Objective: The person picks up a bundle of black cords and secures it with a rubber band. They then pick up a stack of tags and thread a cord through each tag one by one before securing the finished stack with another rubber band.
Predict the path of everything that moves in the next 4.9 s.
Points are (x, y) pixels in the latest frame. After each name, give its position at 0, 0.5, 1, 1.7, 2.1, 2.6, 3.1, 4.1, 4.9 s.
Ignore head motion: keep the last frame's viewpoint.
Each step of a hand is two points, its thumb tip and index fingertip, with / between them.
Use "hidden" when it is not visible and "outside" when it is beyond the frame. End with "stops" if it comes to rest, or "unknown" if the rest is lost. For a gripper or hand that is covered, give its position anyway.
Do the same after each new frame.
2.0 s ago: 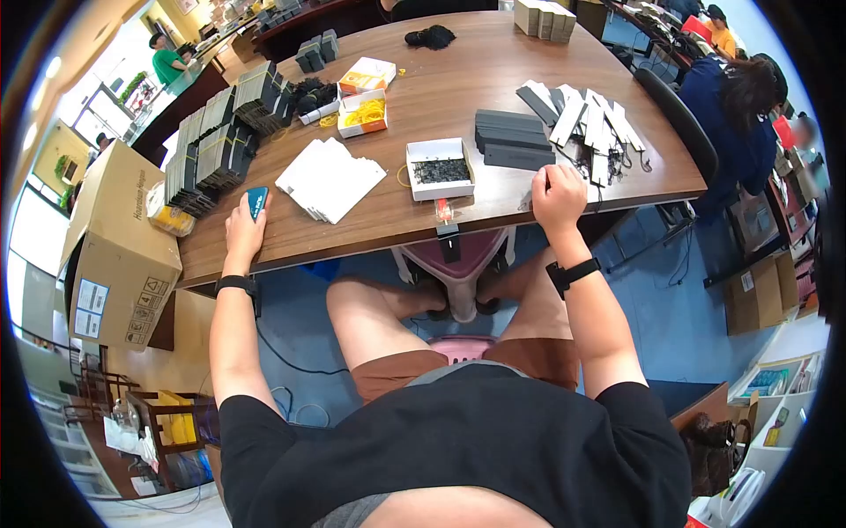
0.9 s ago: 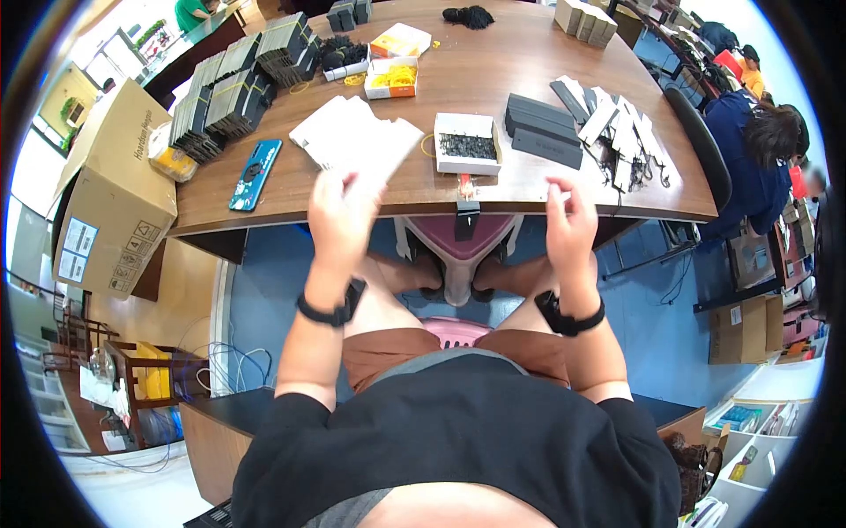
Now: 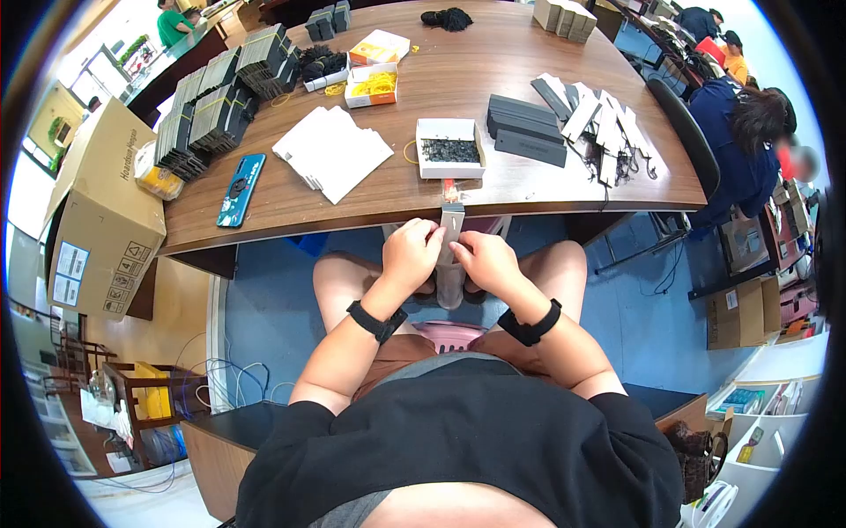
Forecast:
bundle of black cords: (321, 62) (321, 62) (321, 62) (321, 62) (321, 62) (321, 62) (321, 62) (300, 21) (457, 243)
left hand: (442, 231)/(436, 232) (446, 232)/(439, 236) (388, 208)/(401, 212) (357, 173)/(354, 169) (372, 172)/(371, 170) (364, 173)/(351, 147) (345, 171)/(326, 137) (347, 163)/(320, 133) (456, 263)/(457, 229)
right hand: (453, 244)/(460, 249) (540, 158)/(555, 143) (610, 166)/(621, 174) (552, 129)/(561, 117) (521, 88)/(528, 75) (454, 176)/(406, 115) (362, 79)/(379, 66) (303, 7)/(324, 16) (491, 211)/(479, 196)

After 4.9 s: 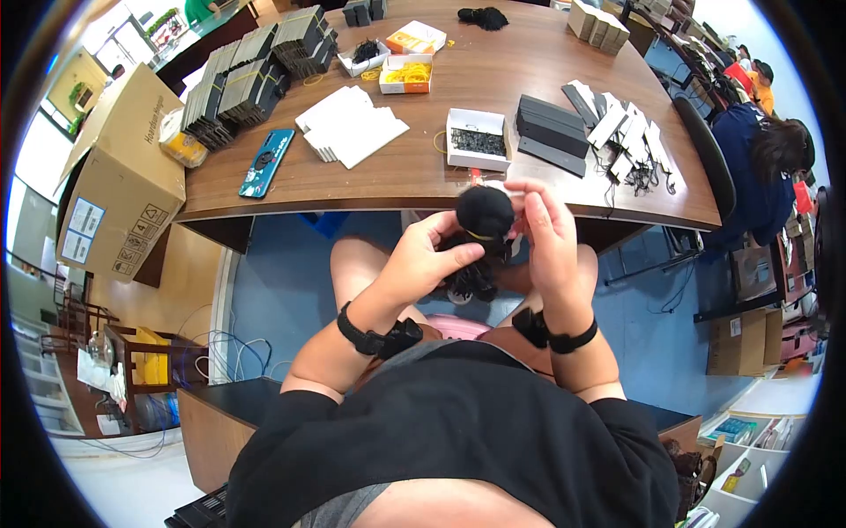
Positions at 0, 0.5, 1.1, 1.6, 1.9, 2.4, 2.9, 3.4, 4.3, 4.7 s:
bundle of black cords: (481, 231) (470, 239) (457, 255) (443, 244) (449, 246) (438, 224) (434, 233) (446, 273) (422, 239) (421, 238)
yellow rubber band: (481, 238) (468, 235) (455, 247) (454, 237) (463, 242) (447, 254) (418, 211) (424, 253) (498, 230) (498, 210)
left hand: (480, 249)/(482, 217) (445, 244)/(446, 183) (424, 248)/(430, 210) (434, 216)/(440, 205) (453, 238)/(448, 211) (441, 209)/(424, 192) (405, 205)/(420, 200) (398, 263)/(412, 228) (398, 240)/(391, 203) (406, 239)/(389, 201)
right hand: (518, 203)/(507, 187) (478, 260)/(479, 216) (500, 244)/(503, 231) (482, 258)/(482, 246) (481, 265)/(484, 255) (447, 299)/(469, 290) (494, 256)/(497, 238) (562, 279)/(545, 303) (536, 216)/(541, 231) (586, 193)/(589, 211)

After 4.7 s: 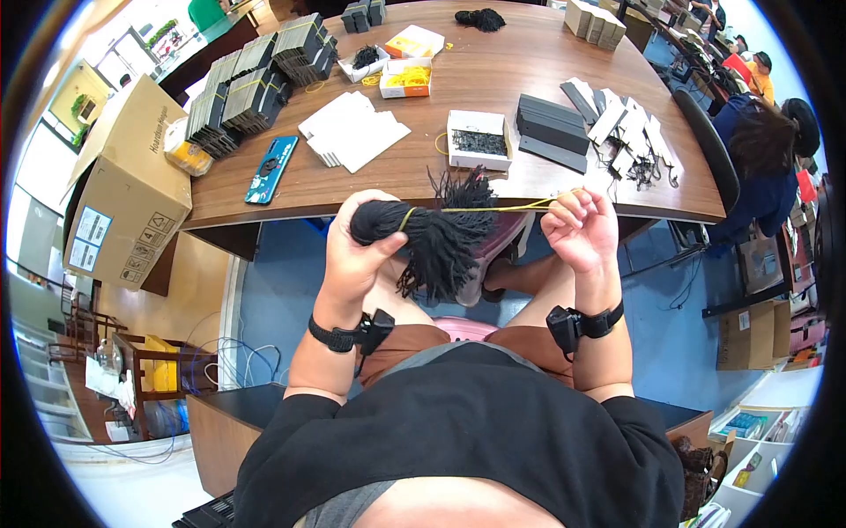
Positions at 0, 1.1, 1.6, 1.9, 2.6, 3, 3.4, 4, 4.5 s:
bundle of black cords: (423, 238) (391, 228) (443, 251) (456, 244) (432, 235) (409, 228) (370, 204) stops
yellow rubber band: (500, 209) (483, 252) (479, 243) (465, 241) (441, 235) (425, 264) (439, 250) (399, 88) (396, 69)
left hand: (409, 238)/(391, 202) (358, 206)/(369, 188) (432, 248)/(433, 214) (450, 239)/(450, 207) (427, 219)/(429, 199) (387, 204)/(393, 190) (322, 186)/(331, 171) (359, 196)/(361, 175) (367, 199)/(373, 176)
right hand: (586, 188)/(590, 206) (513, 257)/(515, 268) (517, 233)/(514, 231) (483, 218)/(475, 191) (461, 243)/(464, 234) (468, 297)/(468, 288) (465, 286)/(469, 278) (408, 70)/(414, 79) (391, 59)/(396, 61)

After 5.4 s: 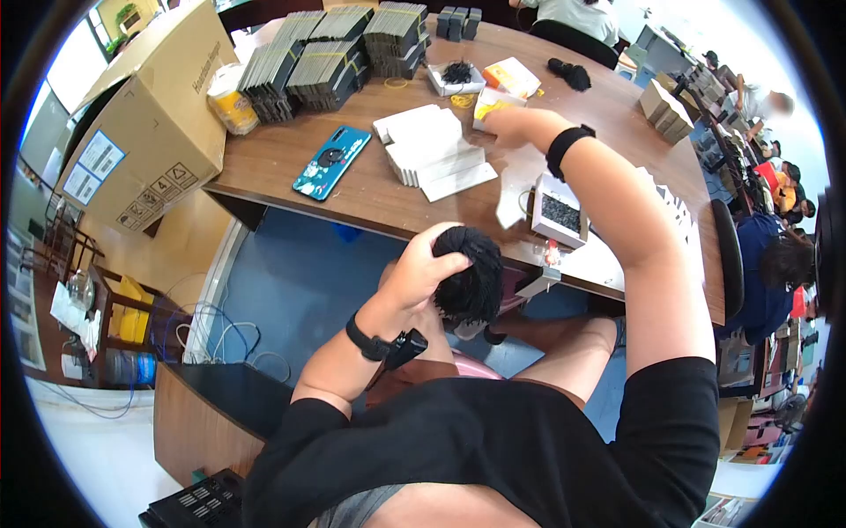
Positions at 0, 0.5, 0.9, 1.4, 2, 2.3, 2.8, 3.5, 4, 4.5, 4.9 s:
bundle of black cords: (469, 271) (491, 278) (553, 300) (562, 306) (559, 303) (550, 315) (563, 305) (549, 331) (546, 316) (561, 328) (564, 320)
left hand: (468, 259)/(474, 233) (493, 264)/(501, 238) (546, 310)/(556, 269) (562, 301)/(565, 296) (554, 307)/(556, 298) (559, 312)/(566, 307) (549, 312)/(557, 308) (558, 332)/(554, 326) (553, 307)/(550, 303) (571, 316)/(578, 307) (573, 318)/(571, 305)
right hand: (503, 138)/(494, 134) (498, 267)/(509, 180) (566, 314)/(558, 286) (574, 323)/(583, 297) (571, 325)/(580, 296) (562, 329)/(579, 265) (573, 324)/(582, 275) (583, 363)/(582, 278) (571, 333)/(578, 308) (578, 354)/(642, 284) (574, 343)/(585, 264)

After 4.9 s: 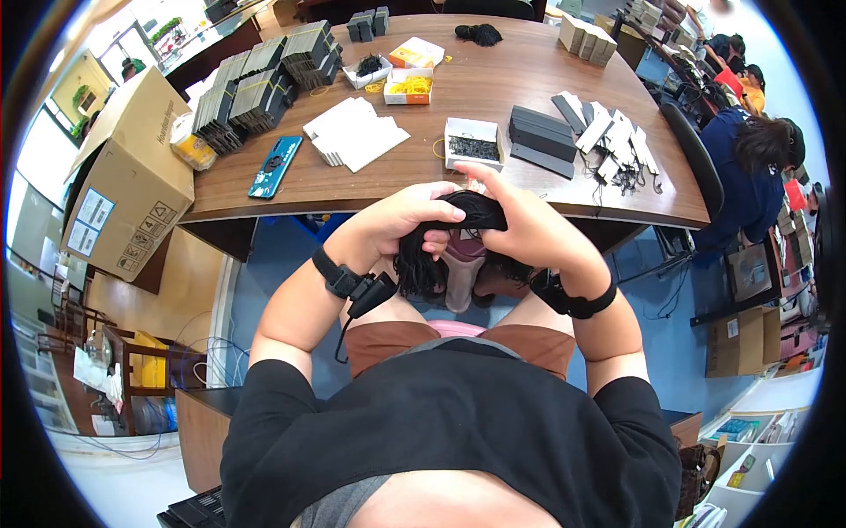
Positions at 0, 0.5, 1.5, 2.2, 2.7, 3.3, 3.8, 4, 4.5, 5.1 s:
bundle of black cords: (460, 219) (460, 217) (453, 248) (472, 231) (449, 229) (434, 250) (441, 249) (433, 238) (429, 235) (447, 229)
yellow rubber band: (439, 148) (439, 148) (439, 148) (439, 148) (439, 148) (439, 148) (451, 163) (457, 170) (475, 193) (455, 211)
left hand: (462, 212)/(467, 206) (455, 221)/(468, 209) (442, 259)/(453, 229) (431, 250)/(427, 175) (432, 238)/(444, 209) (422, 251)/(439, 227) (425, 246)/(437, 220) (424, 240)/(437, 218) (417, 230)/(435, 209) (446, 237)/(436, 199)
right hand: (481, 240)/(461, 164) (481, 227)/(461, 179) (454, 255)/(448, 224) (475, 231)/(460, 185) (452, 243)/(446, 209) (501, 160)/(502, 159) (444, 156)/(446, 152) (443, 156)/(444, 152) (503, 191)/(494, 191) (452, 249)/(452, 183)

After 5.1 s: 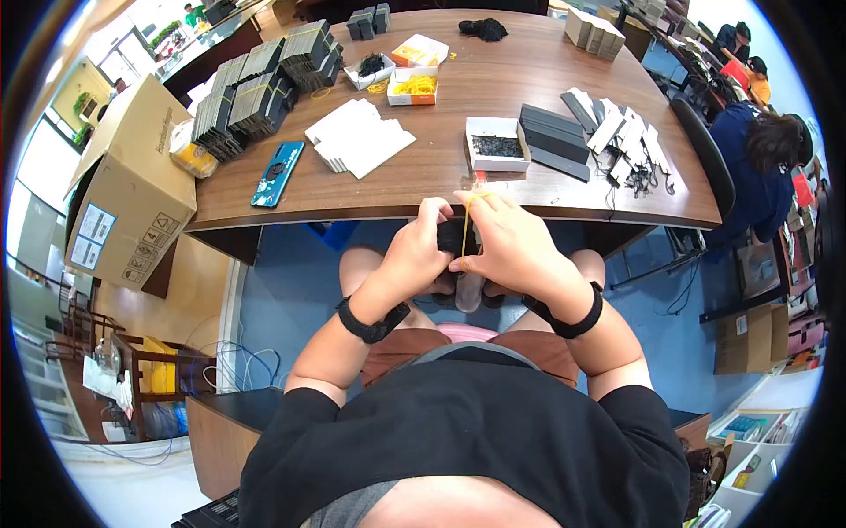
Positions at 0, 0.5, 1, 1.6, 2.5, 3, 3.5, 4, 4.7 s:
bundle of black cords: (457, 240) (451, 243) (455, 238) (456, 238) (468, 247) (473, 212) (460, 221) (448, 246) (461, 247)
yellow rubber band: (465, 224) (457, 224) (464, 223) (449, 214) (452, 204) (453, 199) (446, 205) (438, 218) (449, 226)
left hand: (456, 248)/(445, 209) (454, 253)/(447, 216) (454, 248)/(455, 216) (446, 222)/(436, 220) (459, 257)/(474, 187) (462, 232)/(460, 222) (445, 232)/(434, 176) (440, 224)/(452, 223) (433, 227)/(439, 219)
right hand: (463, 262)/(461, 194) (466, 248)/(447, 197) (476, 241)/(472, 224) (471, 240)/(468, 220) (472, 244)/(469, 223) (475, 194)/(478, 181) (462, 202)/(458, 191) (468, 247)/(449, 226) (480, 252)/(482, 236)

